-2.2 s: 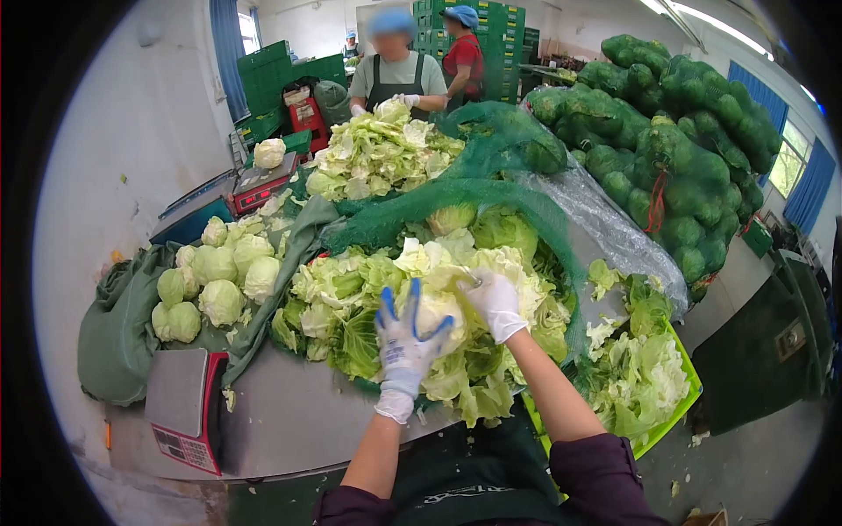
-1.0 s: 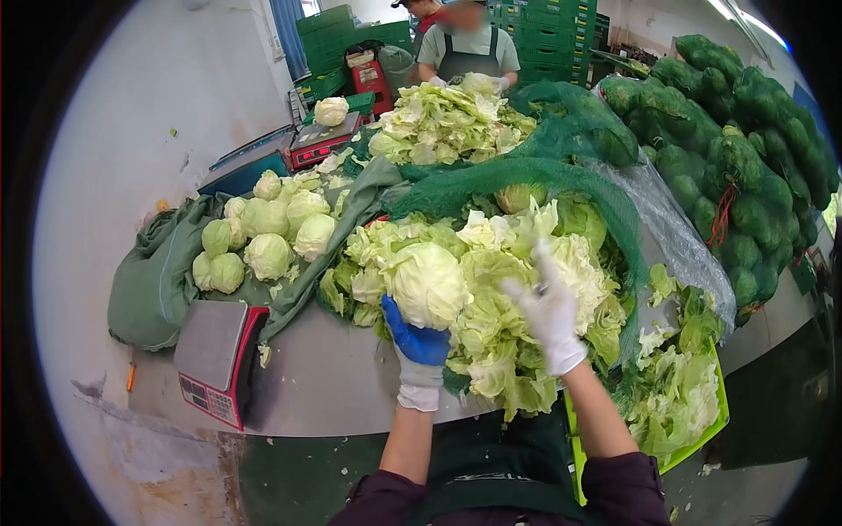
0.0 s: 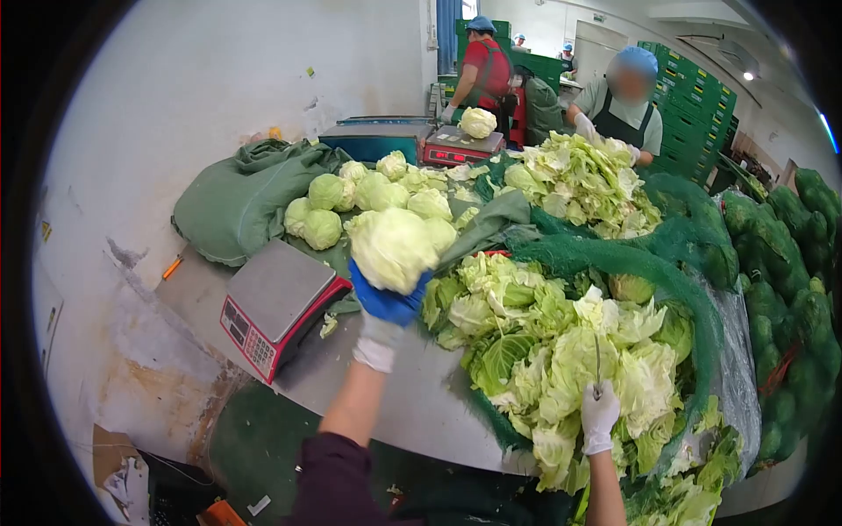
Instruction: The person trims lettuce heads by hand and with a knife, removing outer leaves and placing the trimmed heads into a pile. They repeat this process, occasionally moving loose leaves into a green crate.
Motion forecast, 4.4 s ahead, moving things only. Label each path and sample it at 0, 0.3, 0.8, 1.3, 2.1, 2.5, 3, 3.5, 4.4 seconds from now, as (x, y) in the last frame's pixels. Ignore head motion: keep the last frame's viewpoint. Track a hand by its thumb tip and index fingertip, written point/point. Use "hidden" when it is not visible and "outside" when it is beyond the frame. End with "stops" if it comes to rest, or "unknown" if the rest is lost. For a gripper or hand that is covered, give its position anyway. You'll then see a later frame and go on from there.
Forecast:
pale trimmed lettuce head: (392, 250) (346, 204) stops
large green lettuce head: (674, 333) (674, 333) (674, 333) (674, 333) (675, 335) (673, 332) (675, 362) (574, 410) (619, 424)
small knife: (597, 366) (590, 377) (588, 386) (676, 393) (716, 339) (705, 352) (727, 368) (639, 370) (612, 434)
left hand: (356, 255)/(388, 235) (322, 201)/(341, 194) (412, 217)/(423, 217) (636, 365)/(652, 347) (660, 307)/(661, 299) (670, 307)/(668, 304) (647, 348)/(645, 353) (531, 433)/(537, 393) (601, 452)/(631, 408)
right hand: (587, 385)/(593, 394) (585, 390)/(590, 394) (583, 391)/(588, 395) (658, 404)/(665, 390) (700, 345)/(699, 352) (702, 344)/(696, 367) (707, 387)/(701, 388) (613, 390)/(619, 388) (603, 463)/(615, 460)

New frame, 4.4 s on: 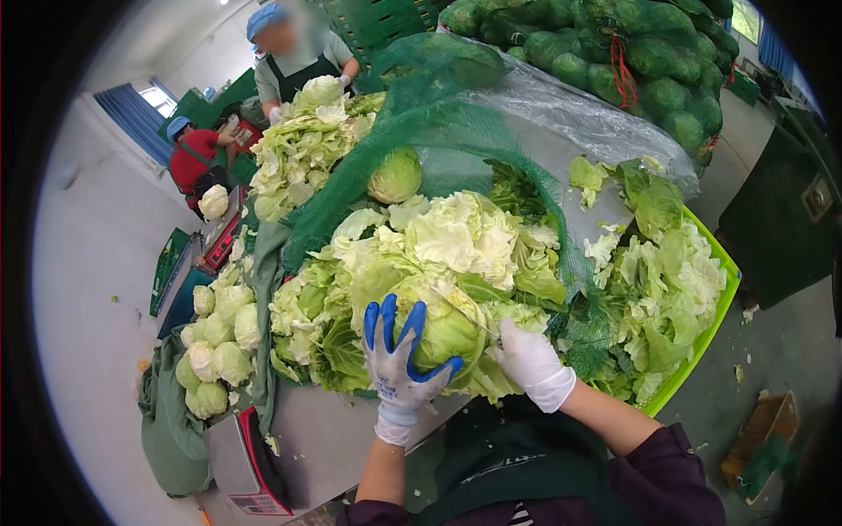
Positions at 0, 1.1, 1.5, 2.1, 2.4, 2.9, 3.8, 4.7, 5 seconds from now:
large green lettuce head: (432, 329) (414, 298) (374, 302) (396, 244) (399, 267) (407, 260) (410, 262) (397, 290) (418, 271)
small knife: (471, 320) hidden hidden hidden hidden hidden (428, 241) (417, 217) (432, 216)
left hand: (453, 359)/(419, 309) (392, 289)/(370, 255) (322, 305)/(321, 269) (383, 252)/(349, 219) (420, 277)/(379, 242) (404, 266)/(371, 231) (401, 252)/(377, 219) (376, 341)/(358, 319) (402, 272)/(378, 240)
right hand: (494, 348)/(502, 334) (473, 305)/(477, 299) (429, 278)/(430, 267) (461, 174)/(481, 152) (422, 244)/(445, 197) (416, 225)/(427, 190) (448, 255)/(467, 229) (408, 260)/(424, 234) (444, 242)/(460, 208)

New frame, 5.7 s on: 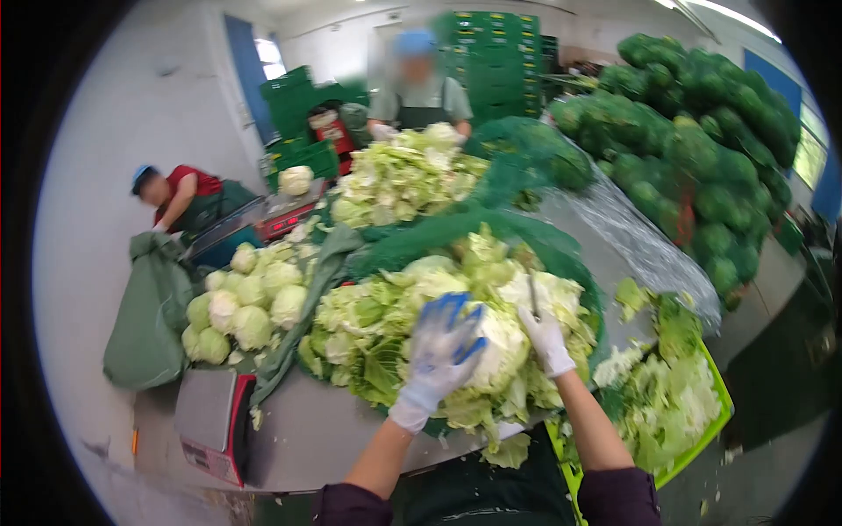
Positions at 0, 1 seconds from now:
large green lettuce head: (487, 345) (458, 329)
left hand: (484, 343)/(484, 309) (463, 320)/(448, 295)
right hand: (520, 308)/(526, 311) (491, 317)/(510, 300)

